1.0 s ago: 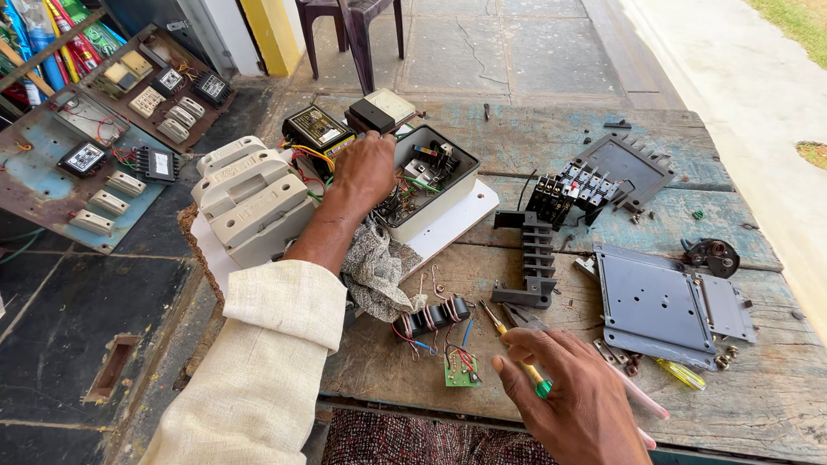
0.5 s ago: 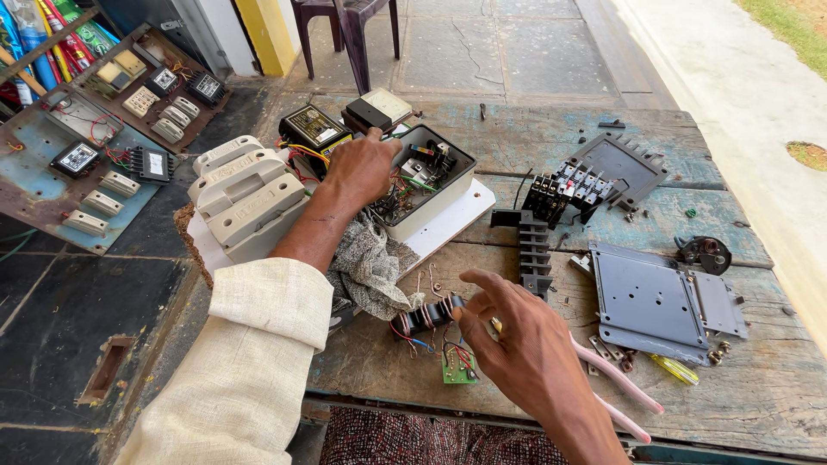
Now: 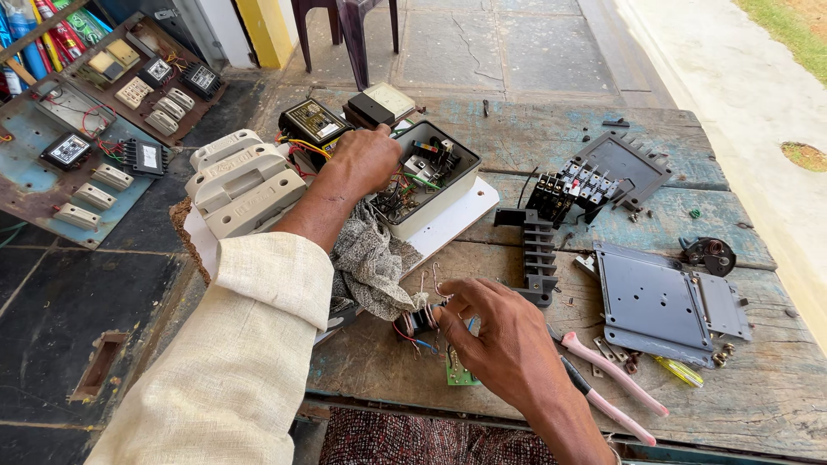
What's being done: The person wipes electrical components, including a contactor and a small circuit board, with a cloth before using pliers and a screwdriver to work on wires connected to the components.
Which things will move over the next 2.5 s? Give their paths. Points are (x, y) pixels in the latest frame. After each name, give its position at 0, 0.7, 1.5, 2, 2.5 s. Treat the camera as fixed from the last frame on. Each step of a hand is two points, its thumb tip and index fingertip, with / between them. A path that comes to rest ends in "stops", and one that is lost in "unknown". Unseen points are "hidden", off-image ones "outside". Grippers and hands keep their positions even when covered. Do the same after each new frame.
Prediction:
small reddish-brown sandpaper piece: hidden (481, 300) (543, 366) (520, 341) (520, 318)
black coil assembly wired to a small green circuit board: (420, 322) (429, 320) (439, 318) (436, 311) (429, 318)
left hand: (380, 161)/(385, 155) (496, 274)/(494, 263) (451, 367)/(467, 332) (460, 343)/(462, 330) (459, 345)/(460, 337)
right hand: (443, 314)/(446, 291) (500, 266)/(489, 249) (546, 360)/(543, 330) (515, 340)/(508, 339) (500, 316)/(510, 326)

